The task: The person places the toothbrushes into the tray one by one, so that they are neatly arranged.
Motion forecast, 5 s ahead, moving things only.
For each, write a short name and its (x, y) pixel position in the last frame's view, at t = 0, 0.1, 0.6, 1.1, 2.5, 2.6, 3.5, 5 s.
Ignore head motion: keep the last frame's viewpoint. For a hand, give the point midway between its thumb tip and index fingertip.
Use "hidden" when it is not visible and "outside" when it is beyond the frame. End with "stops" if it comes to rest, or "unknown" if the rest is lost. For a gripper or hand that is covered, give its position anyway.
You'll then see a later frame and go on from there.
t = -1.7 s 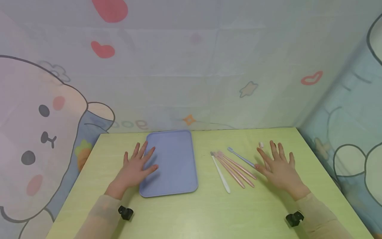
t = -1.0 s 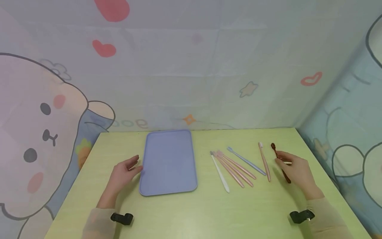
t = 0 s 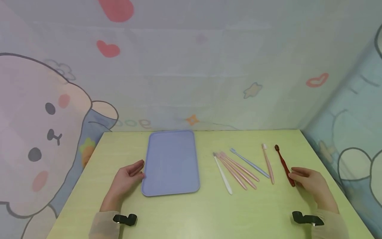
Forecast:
dark red toothbrush: (284, 165) (284, 164) (284, 164) (285, 165) (250, 152) (241, 154) (172, 162) (151, 165)
right hand: (283, 167) (282, 168) (281, 169) (281, 170) (246, 158) (238, 159) (173, 167) (151, 167)

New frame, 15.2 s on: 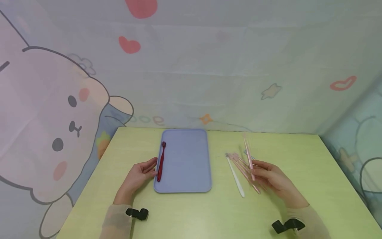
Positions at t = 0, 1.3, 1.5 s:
pink toothbrush with white bristles: (249, 157) (176, 161) (175, 162)
right hand: (245, 163) (178, 167) (175, 167)

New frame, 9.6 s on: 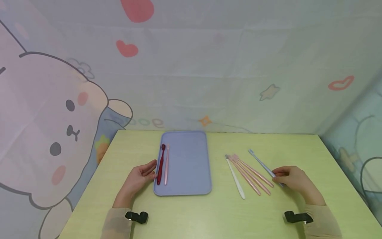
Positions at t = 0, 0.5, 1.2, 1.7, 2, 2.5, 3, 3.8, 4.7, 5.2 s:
light blue toothbrush: (266, 168) (266, 169) (267, 169) (270, 168) (270, 168) (254, 160) (229, 160) (202, 168) (186, 169) (182, 168)
right hand: (267, 171) (267, 173) (267, 172) (269, 172) (268, 171) (253, 166) (230, 165) (203, 169) (189, 172) (185, 173)

